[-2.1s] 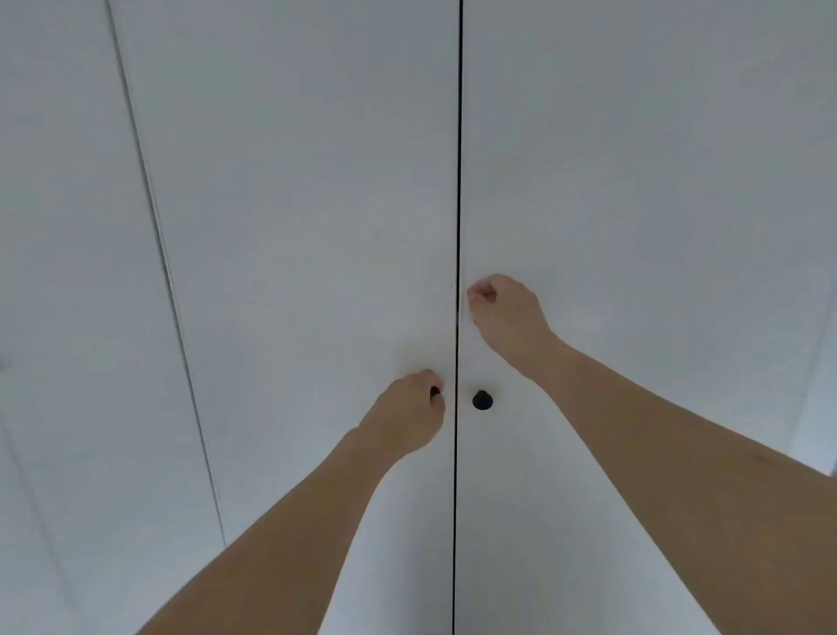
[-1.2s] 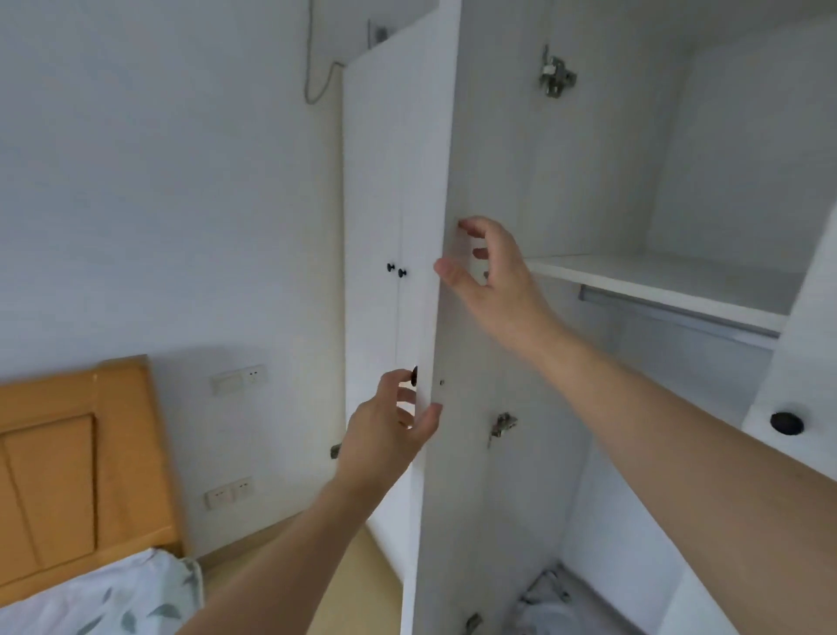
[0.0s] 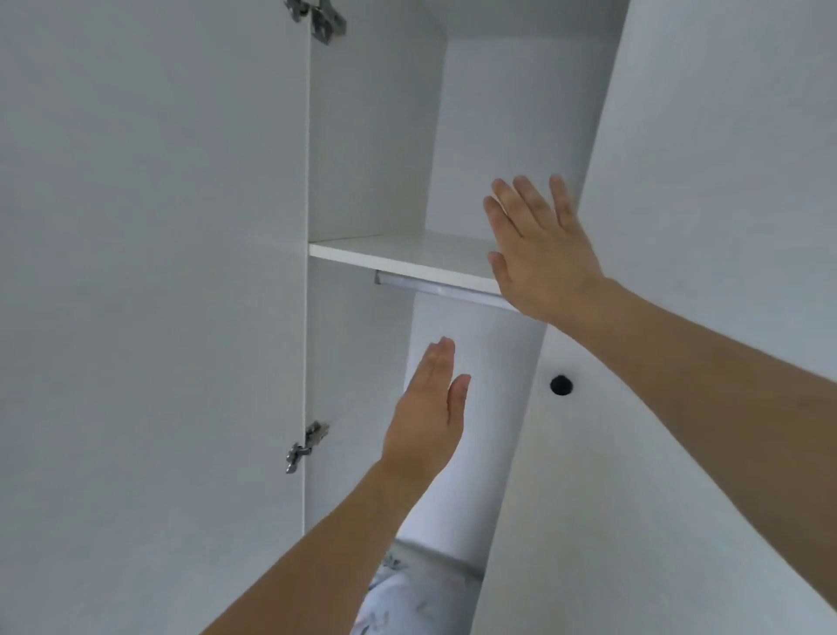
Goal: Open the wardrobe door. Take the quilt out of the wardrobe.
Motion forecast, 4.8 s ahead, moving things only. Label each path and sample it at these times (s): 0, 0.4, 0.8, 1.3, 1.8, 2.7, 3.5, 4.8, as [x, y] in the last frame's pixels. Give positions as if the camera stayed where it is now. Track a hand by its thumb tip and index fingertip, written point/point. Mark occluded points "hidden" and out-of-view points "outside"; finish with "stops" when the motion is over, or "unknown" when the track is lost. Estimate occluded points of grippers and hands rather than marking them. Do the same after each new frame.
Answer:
white wardrobe door with black knob: [693, 314] [700, 333] [697, 365] outside outside outside stops
white floral pillow-like quilt: [412, 600] [412, 600] [412, 600] [412, 600] [412, 600] [412, 600] [412, 600] [462, 579]
left hand: [461, 378]/[447, 340] [531, 376]/[543, 391] [535, 395]/[517, 421] outside unknown
right hand: [491, 253]/[492, 197] [541, 270]/[552, 239] [561, 280]/[576, 285] [804, 424]/[831, 434] unknown

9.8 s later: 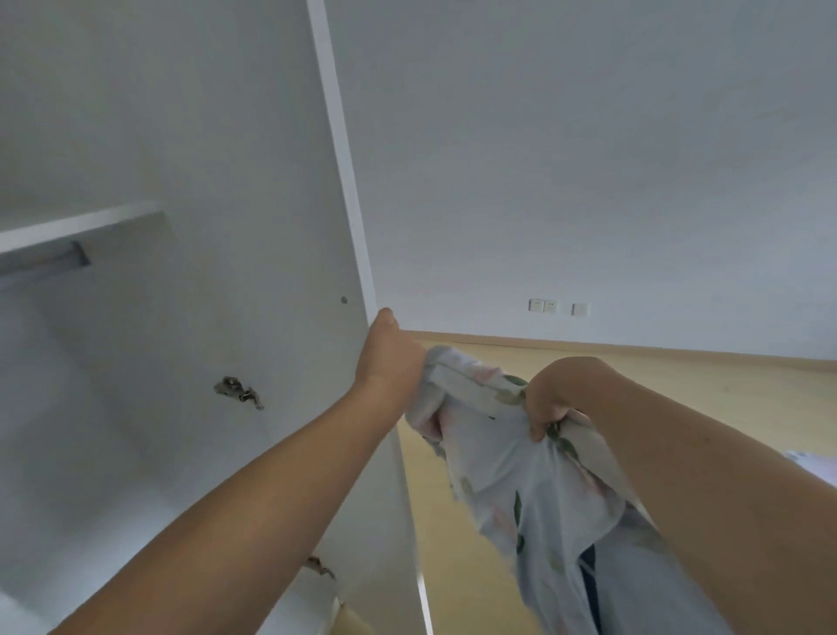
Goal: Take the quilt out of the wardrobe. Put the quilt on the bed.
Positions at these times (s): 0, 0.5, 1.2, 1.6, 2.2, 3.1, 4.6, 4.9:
white wardrobe door with black knob: [288, 288] [157, 348] [39, 358] [38, 372] [38, 372] hidden hidden hidden
white floral pillow-like quilt: [556, 504] [407, 580] [300, 574] [330, 560] [370, 503] hidden hidden hidden
left hand: [405, 369]/[405, 387] [179, 473]/[161, 437] [16, 492]/[17, 413] [127, 494]/[102, 406] [204, 505]/[214, 497] unknown
right hand: [525, 432]/[539, 412] [348, 521]/[365, 488] [233, 537]/[256, 512] [271, 520]/[287, 497] [296, 455]/[301, 456] unknown

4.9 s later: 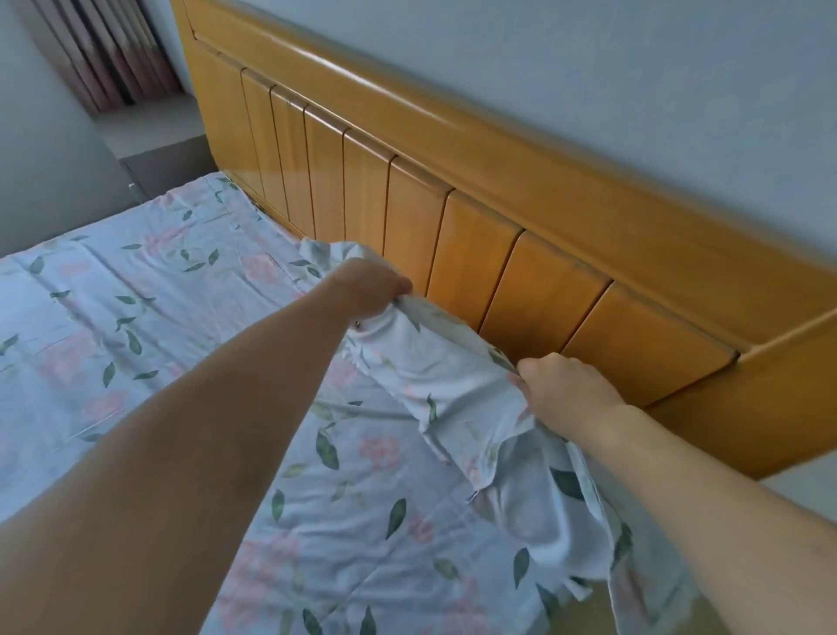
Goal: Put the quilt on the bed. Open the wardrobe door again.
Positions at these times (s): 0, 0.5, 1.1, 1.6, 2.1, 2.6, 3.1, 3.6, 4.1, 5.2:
white floral pillow-like quilt: [484, 432] [418, 468] [407, 479] [406, 480] [379, 578] [379, 578] hidden hidden hidden hidden
left hand: [369, 304]/[404, 292] [296, 424]/[321, 408] [282, 479]/[296, 451] [284, 488]/[299, 452] [404, 419]/[402, 356] outside unknown
right hand: [511, 372]/[526, 390] [365, 526]/[359, 530] [321, 587]/[315, 547] [316, 583]/[314, 538] [481, 537]/[484, 461] unknown

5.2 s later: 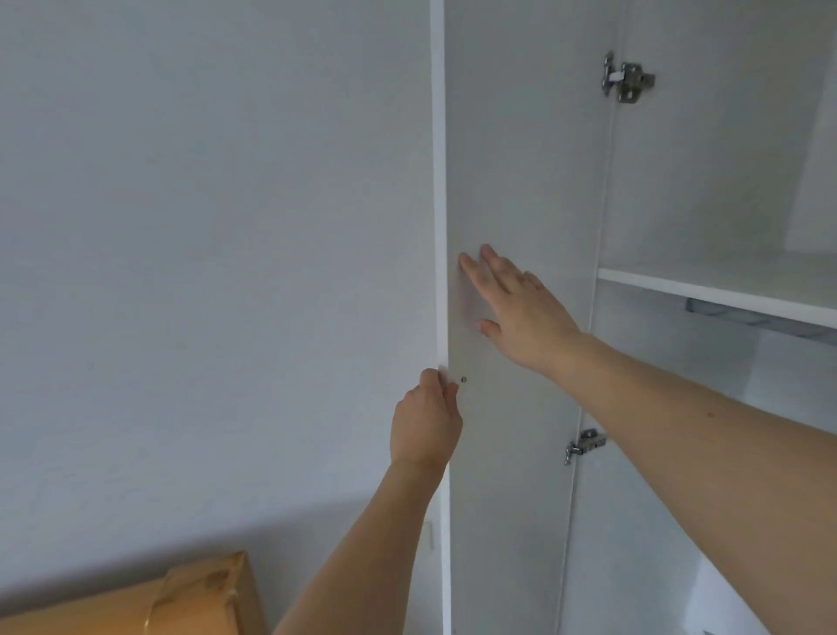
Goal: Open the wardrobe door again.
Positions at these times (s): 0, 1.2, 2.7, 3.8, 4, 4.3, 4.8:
white wardrobe door with black knob: [517, 327] [480, 318] stops
left hand: [445, 380]/[438, 395] [638, 358]/[607, 320] outside unknown
right hand: [478, 319]/[467, 253] [704, 268]/[699, 202] outside unknown

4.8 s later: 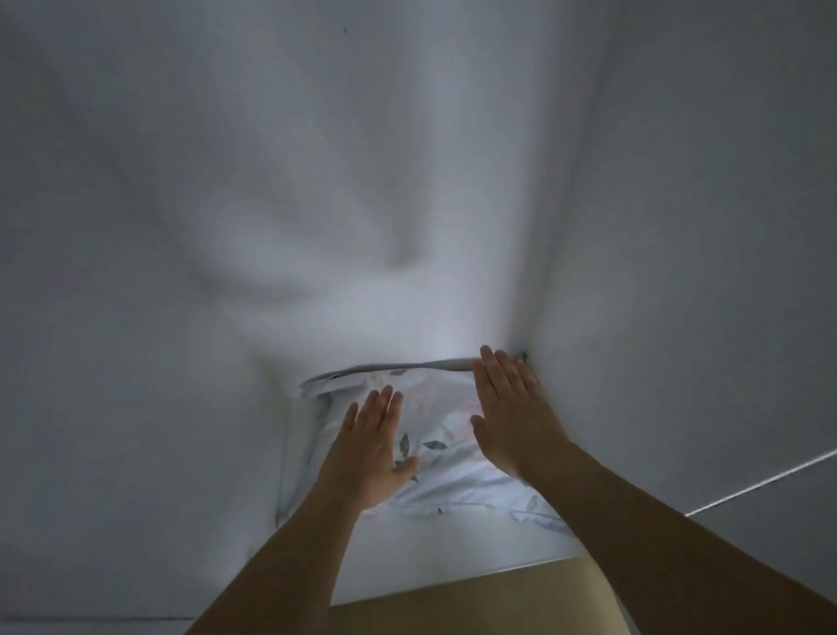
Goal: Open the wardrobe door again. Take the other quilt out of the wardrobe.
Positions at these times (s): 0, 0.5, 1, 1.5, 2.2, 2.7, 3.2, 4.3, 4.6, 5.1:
white floral pillow-like quilt: [432, 443] [429, 443] [422, 446] [404, 482] hidden hidden hidden hidden hidden hidden
left hand: [417, 452]/[396, 389] [411, 503]/[403, 454] [408, 491]/[404, 471] [377, 453]/[367, 457] unknown
right hand: [469, 410]/[479, 354] [446, 498]/[452, 450] [456, 474]/[456, 476] [440, 435]/[451, 434] unknown

